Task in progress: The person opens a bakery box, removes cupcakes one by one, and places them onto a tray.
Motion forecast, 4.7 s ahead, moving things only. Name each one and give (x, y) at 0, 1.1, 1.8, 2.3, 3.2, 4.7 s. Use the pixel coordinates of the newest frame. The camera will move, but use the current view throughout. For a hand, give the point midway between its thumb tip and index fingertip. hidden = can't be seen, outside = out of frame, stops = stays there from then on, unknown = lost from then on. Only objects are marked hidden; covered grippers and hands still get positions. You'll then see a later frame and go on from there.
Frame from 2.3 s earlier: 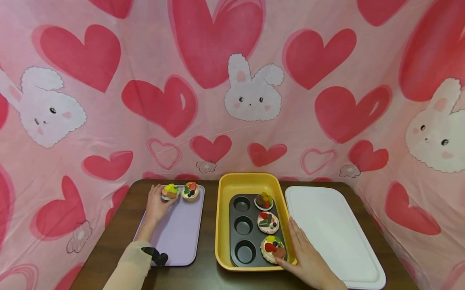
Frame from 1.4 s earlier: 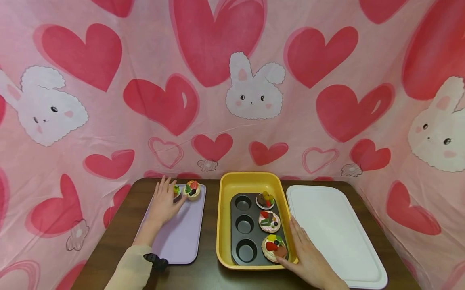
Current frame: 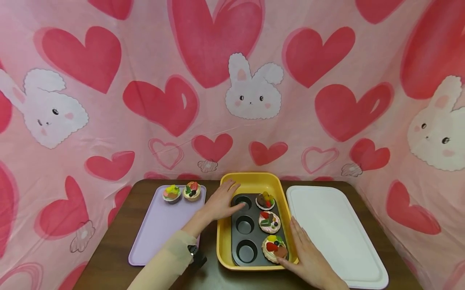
chocolate cupcake with fruit topping: (265, 201) (265, 201) (267, 202) (266, 201) (262, 195) (233, 186)
left hand: (242, 196) (262, 201) (268, 202) (266, 202) (265, 196) (235, 187)

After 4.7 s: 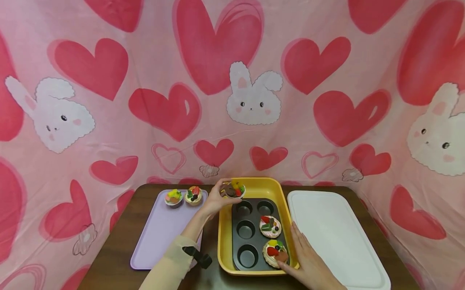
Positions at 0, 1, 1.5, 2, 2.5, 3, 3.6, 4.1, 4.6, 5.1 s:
chocolate cupcake with fruit topping: (234, 190) (212, 201) (204, 208) (192, 210) (191, 213) stops
left hand: (236, 191) (213, 203) (204, 210) (192, 212) (190, 214) (187, 215) (189, 214) (206, 215) (230, 218) (251, 223)

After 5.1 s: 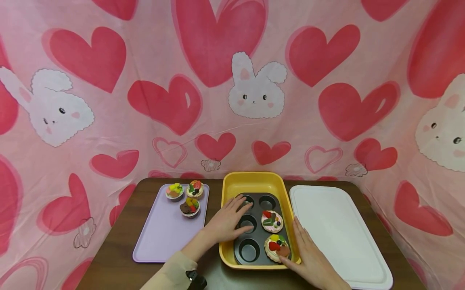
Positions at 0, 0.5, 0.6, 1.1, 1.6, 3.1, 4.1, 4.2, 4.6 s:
pink frosted strawberry cupcake: (272, 222) (272, 222) (272, 222) (272, 222) (271, 221) (271, 218) (267, 210) (266, 210) (256, 207)
left hand: (252, 218) (264, 221) (265, 221) (270, 224) (272, 223) (273, 222) (269, 212) (267, 211) (259, 208)

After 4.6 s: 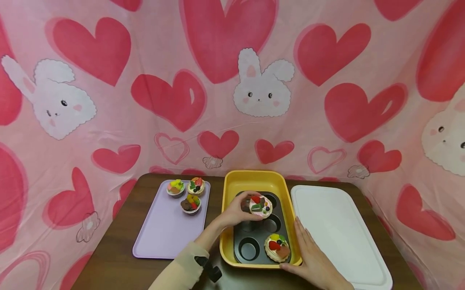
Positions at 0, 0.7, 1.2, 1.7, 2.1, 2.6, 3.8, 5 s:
pink frosted strawberry cupcake: (259, 206) (239, 217) (210, 214) (180, 202) (164, 202) (165, 205) (165, 205) (162, 206)
left hand: (261, 208) (239, 217) (210, 216) (179, 205) (162, 204) (162, 206) (161, 207) (184, 208)

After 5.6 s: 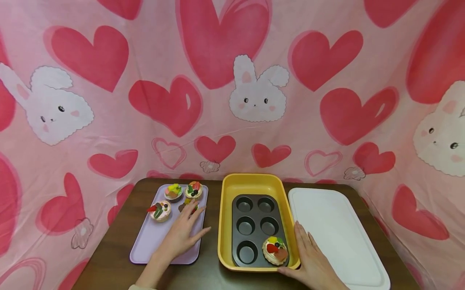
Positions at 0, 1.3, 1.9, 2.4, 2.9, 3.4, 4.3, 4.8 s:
cream frosted cupcake with mixed fruit: (275, 251) (275, 251) (275, 251) (276, 250) (275, 251) (275, 251) (273, 244) (270, 235)
left hand: (206, 221) (262, 248) (275, 254) (278, 254) (278, 252) (278, 257) (275, 248) (274, 239)

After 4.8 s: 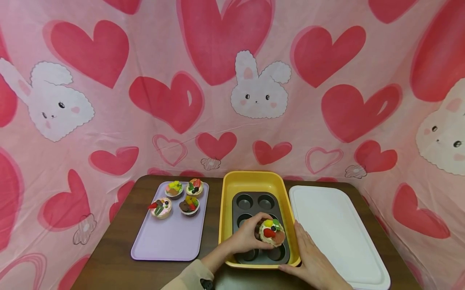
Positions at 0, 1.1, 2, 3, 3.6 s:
cream frosted cupcake with mixed fruit: (271, 233) (255, 230) (223, 230) (192, 232) (189, 236)
left hand: (275, 237) (257, 231) (224, 232) (193, 235) (191, 239)

